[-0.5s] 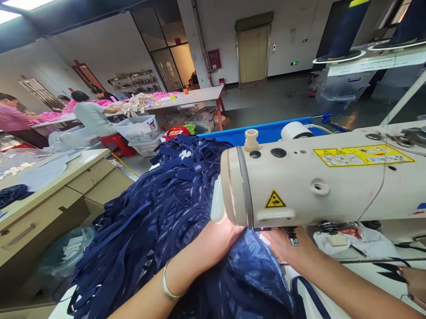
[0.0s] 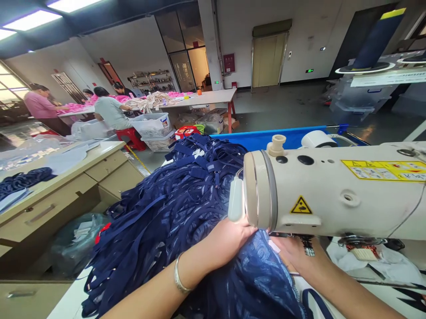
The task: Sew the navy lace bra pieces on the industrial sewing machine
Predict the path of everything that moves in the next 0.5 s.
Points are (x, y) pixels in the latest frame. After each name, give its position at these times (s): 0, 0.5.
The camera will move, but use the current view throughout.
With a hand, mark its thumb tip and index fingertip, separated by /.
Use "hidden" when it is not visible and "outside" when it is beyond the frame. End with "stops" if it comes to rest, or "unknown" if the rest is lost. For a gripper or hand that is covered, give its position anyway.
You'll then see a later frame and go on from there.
right hand: (280, 230)/(269, 228) (271, 236)/(269, 225)

